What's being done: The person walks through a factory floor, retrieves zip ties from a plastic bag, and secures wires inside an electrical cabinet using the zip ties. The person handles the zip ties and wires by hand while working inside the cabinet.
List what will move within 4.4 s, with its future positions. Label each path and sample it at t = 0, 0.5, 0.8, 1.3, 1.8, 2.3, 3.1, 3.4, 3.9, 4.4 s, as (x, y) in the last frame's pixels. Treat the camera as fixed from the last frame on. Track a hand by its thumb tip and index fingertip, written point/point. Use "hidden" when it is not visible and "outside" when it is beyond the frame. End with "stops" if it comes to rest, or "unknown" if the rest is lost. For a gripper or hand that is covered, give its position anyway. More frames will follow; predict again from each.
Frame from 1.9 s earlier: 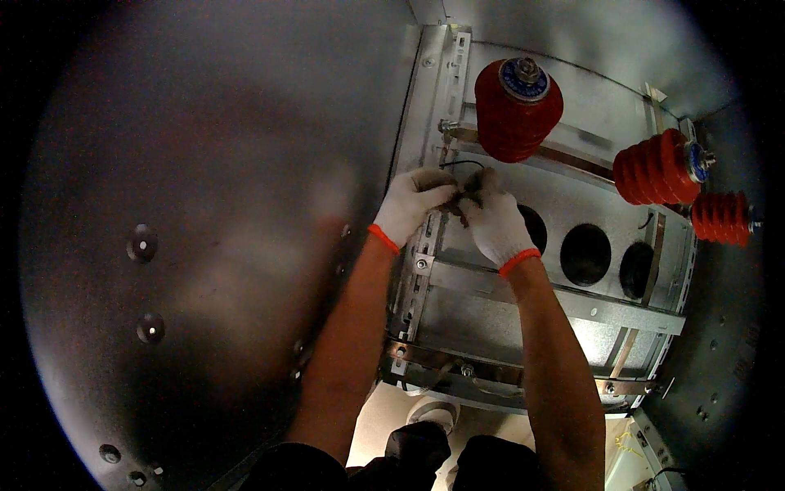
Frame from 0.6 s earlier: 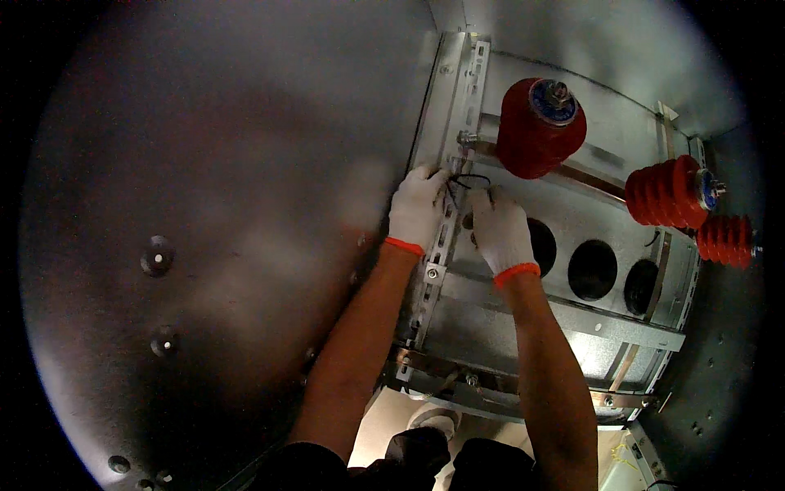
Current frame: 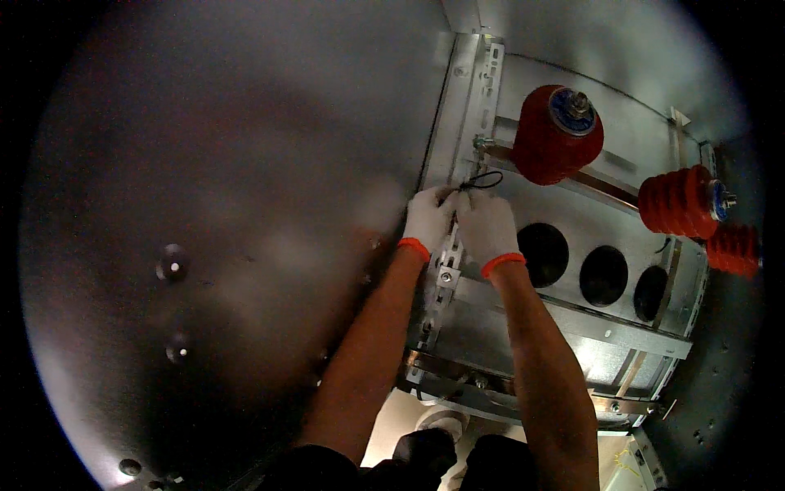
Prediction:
black zip tie: (486, 176) (460, 187) (488, 189) (481, 169) (482, 170) (473, 167) (491, 182) (467, 170) stops
left hand: (457, 198)/(455, 189) (451, 199)/(458, 201) (457, 191)/(455, 182) (459, 164)/(447, 164) (479, 191)/(469, 164) (472, 184)/(467, 171) (457, 183)/(450, 171) (460, 170)/(454, 162) (469, 188)/(466, 163) (468, 174)/(469, 161)
right hand: (464, 210)/(465, 202) (437, 207)/(442, 208) (526, 214)/(527, 218) (500, 193)/(502, 202) (497, 207)/(499, 200) (490, 214)/(495, 203) (530, 208)/(527, 223) (507, 215)/(501, 228) (489, 173)/(481, 176) (465, 215)/(468, 218)

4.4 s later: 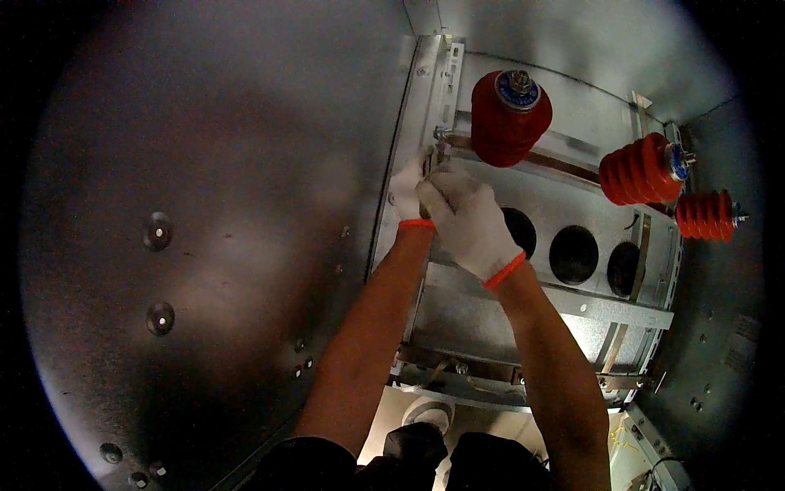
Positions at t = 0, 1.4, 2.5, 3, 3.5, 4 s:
black zip tie: (428, 166) (439, 182) (471, 195) (502, 202) stops
left hand: (431, 165)/(432, 153) (429, 163)/(424, 155) (431, 162)/(423, 156) (426, 157)/(412, 151) (410, 157)/(392, 158) (426, 211)/(413, 192)
right hand: (427, 195)/(431, 200) (435, 227)/(435, 223) (494, 237)/(492, 230) (572, 353)/(558, 357) (593, 406)/(585, 411) (563, 440)/(564, 439)

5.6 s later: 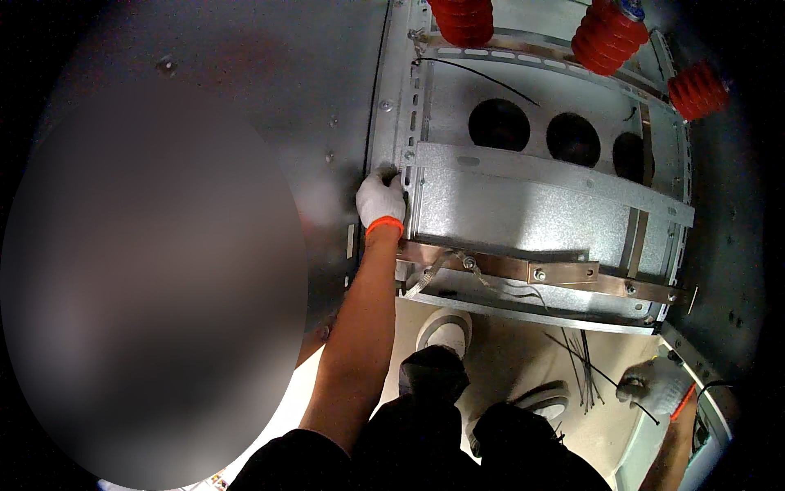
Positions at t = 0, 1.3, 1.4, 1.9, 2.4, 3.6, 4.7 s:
black zip tie: (608, 381) (455, 224) (455, 226) (443, 226) (432, 212) (469, 260) (444, 255)
braided metal grounding wire: (401, 196) (398, 216) (399, 216) (397, 215) (395, 213) (394, 217) (398, 221)
left hand: (395, 177)/(387, 170) (392, 201)/(397, 198) (394, 201)/(398, 196) (389, 216)/(391, 204) (384, 230)/(382, 220) (395, 220)/(389, 223) (395, 221)/(391, 219)
right hand: (645, 395)/(644, 389) (490, 247)/(495, 245) (487, 250)/(493, 246) (448, 243)/(467, 238) (450, 215)/(457, 217) (488, 277)/(494, 270) (457, 281)/(461, 281)

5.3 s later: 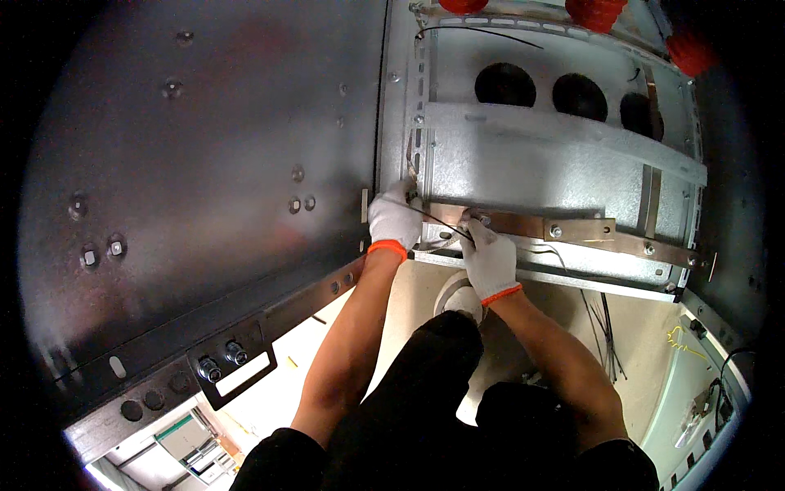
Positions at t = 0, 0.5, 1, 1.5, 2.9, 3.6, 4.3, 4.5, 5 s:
black zip tie: (432, 217) (436, 208) (442, 216) (445, 225) (501, 257) (466, 253) (480, 187) (461, 187) (453, 182)
braided metal grounding wire: (411, 188) (410, 186) (412, 186) (407, 185) (412, 179) (415, 178) (413, 175) stops
left hand: (414, 199)/(409, 184) (413, 197)/(406, 187) (413, 195)/(405, 185) (417, 185)/(406, 184) (416, 184)/(405, 186) (416, 185)/(405, 185) (412, 181)/(407, 180) (407, 183)/(402, 183) (406, 168)/(401, 168)
right hand: (462, 234)/(469, 226) (451, 220)/(456, 225) (456, 206)/(462, 230) (441, 229)/(448, 238) (509, 262)/(520, 251) (465, 265)/(471, 247) (503, 205)/(498, 199) (493, 196)/(499, 197) (484, 180)/(498, 188)

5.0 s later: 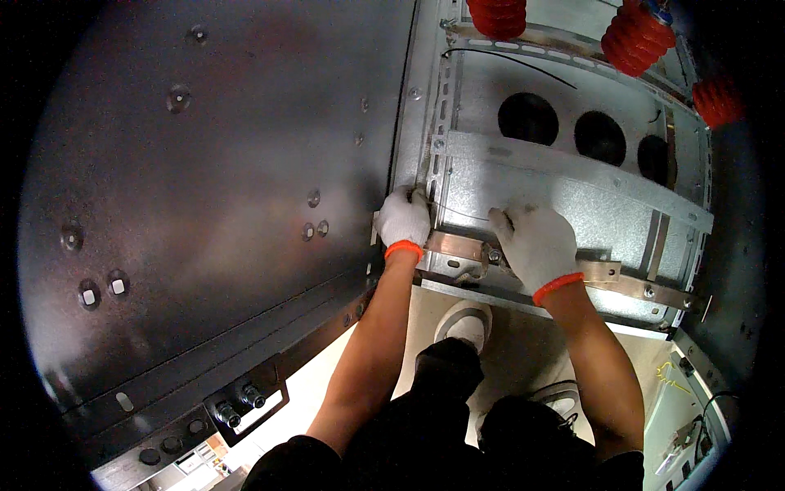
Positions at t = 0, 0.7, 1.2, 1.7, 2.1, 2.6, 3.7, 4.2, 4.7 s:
black zip tie: (469, 215) (462, 202) (444, 197) (438, 202) (437, 198) (441, 196) (437, 209) (445, 198) (448, 206)
braided metal grounding wire: (423, 193) (426, 193) (425, 191) (420, 188) (420, 185) (426, 183) (421, 176) stops
left hand: (420, 191)/(413, 189) (421, 205)/(419, 194) (407, 190)/(407, 207) (415, 183)/(408, 198) (416, 191)/(414, 197) (416, 184)/(409, 197) (414, 192)/(405, 193) (417, 195)/(429, 190) (421, 195)/(422, 188)
right hand: (501, 216)/(513, 224) (488, 220)/(493, 213) (457, 201)/(464, 198) (454, 209)/(455, 206) (457, 199)/(454, 199) (453, 196)/(450, 198) (451, 221)/(449, 220) (465, 204)/(462, 210) (466, 209)/(478, 223)

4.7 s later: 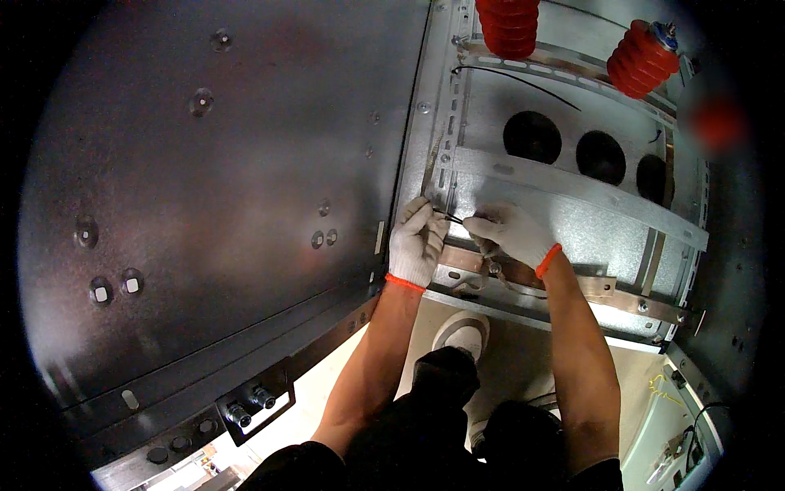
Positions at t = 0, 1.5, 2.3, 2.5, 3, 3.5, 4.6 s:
black zip tie: (451, 218) (449, 217) (449, 217) (459, 212) (453, 204) (432, 206) (436, 207)
left hand: (425, 206)/(426, 200) (431, 210)/(430, 206) (434, 213)/(431, 211) (437, 215)/(437, 210) (442, 217)/(436, 201) (443, 220)/(443, 207) (433, 221)/(430, 207)
right hand: (468, 222)/(479, 236) (465, 220)/(472, 231) (452, 217)/(475, 221) (460, 214)/(480, 210) (446, 200)/(448, 197) (451, 210)/(458, 211) (439, 225)/(452, 228)

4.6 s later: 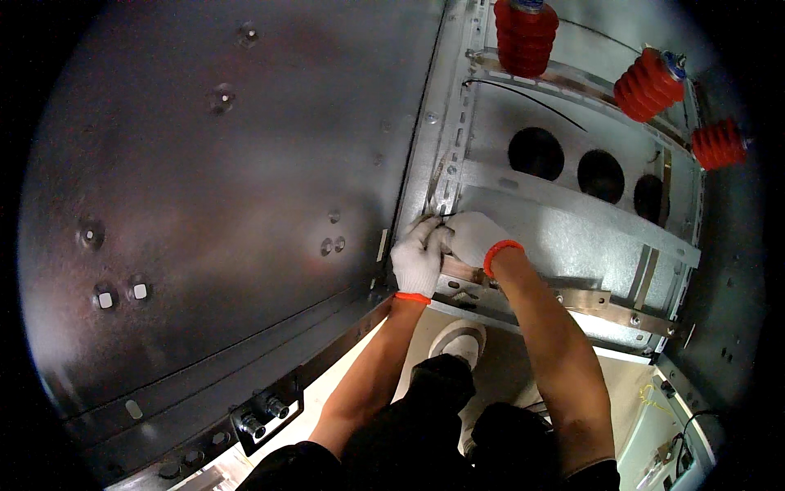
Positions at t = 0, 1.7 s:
black zip tie: (439, 217) (456, 216)
right hand: (442, 236)/(453, 238) (484, 220)/(483, 227)

